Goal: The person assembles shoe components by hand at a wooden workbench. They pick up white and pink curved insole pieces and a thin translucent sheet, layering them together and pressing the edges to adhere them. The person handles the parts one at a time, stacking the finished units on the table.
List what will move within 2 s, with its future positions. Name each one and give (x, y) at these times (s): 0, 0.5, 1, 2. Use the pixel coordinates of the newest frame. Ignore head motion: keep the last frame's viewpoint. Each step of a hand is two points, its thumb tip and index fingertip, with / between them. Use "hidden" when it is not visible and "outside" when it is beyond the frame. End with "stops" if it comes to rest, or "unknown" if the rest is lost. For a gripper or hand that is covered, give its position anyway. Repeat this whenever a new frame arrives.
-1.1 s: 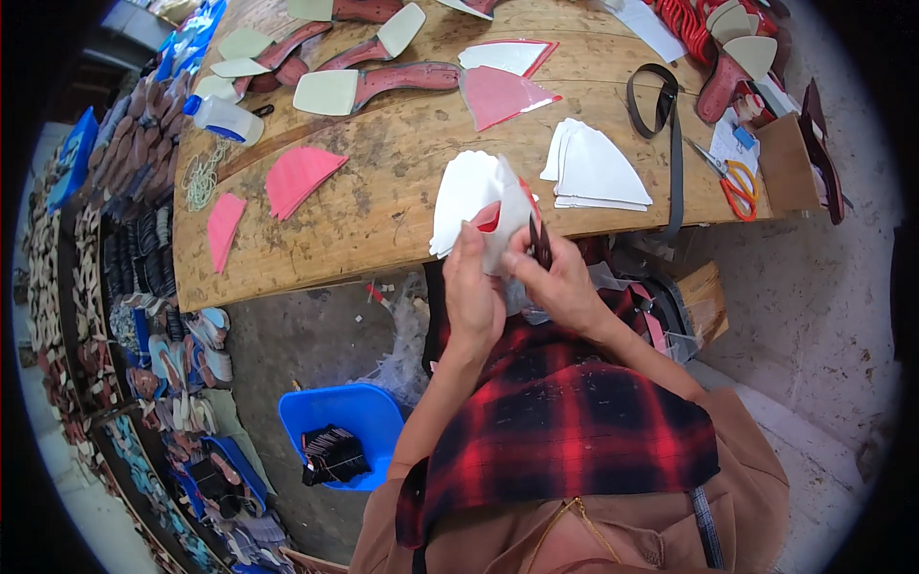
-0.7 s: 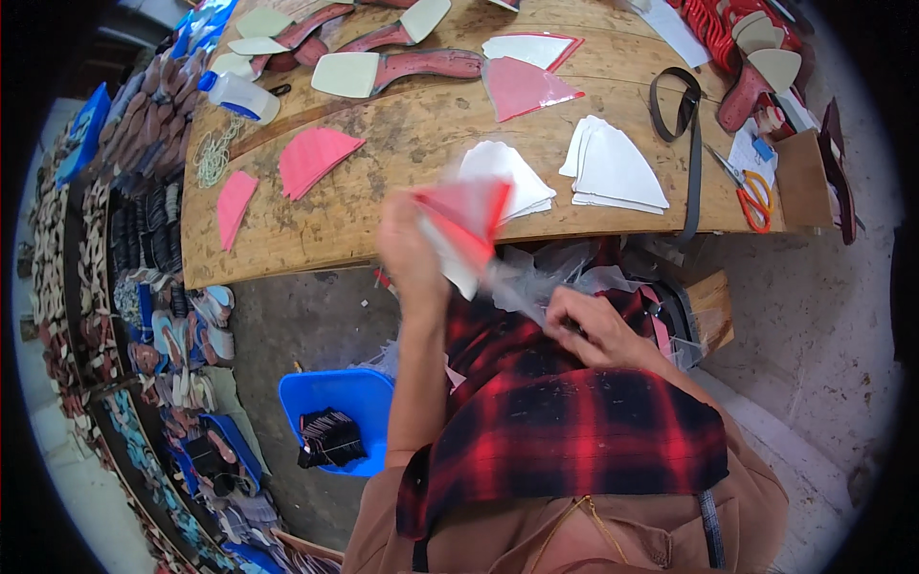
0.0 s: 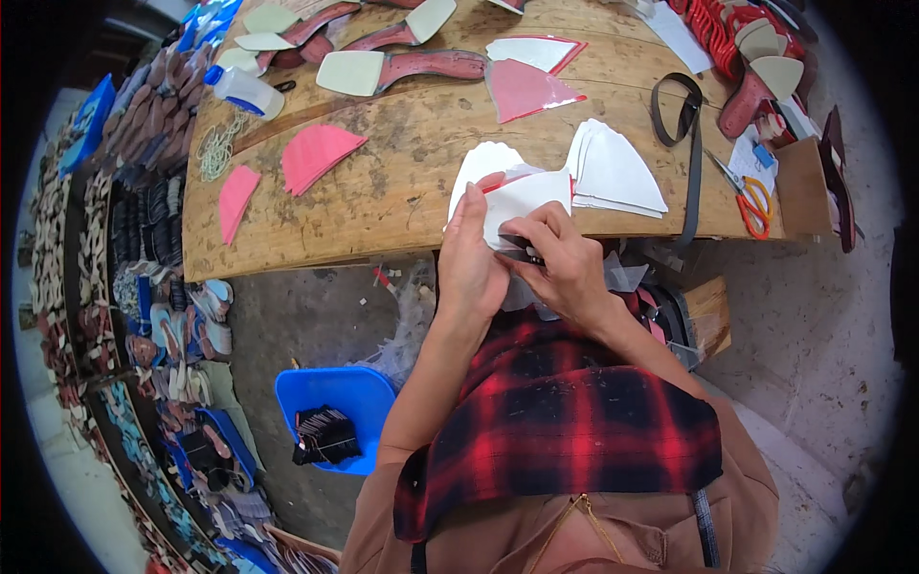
red shoe upper with white lining: (526, 204) (461, 204) (519, 265) (581, 336)
small black thread snips: (520, 250) (555, 246) (587, 242) (651, 159)
thin translucent plastic sheet: (526, 297) (539, 288) (570, 299) (570, 299)
left hand: (468, 186)/(501, 177) (417, 164)/(433, 161) (468, 214)/(524, 208) (595, 331)/(581, 318)
right hand: (515, 264)/(515, 231) (581, 312)/(568, 288) (557, 254)/(559, 252) (644, 165)/(654, 165)

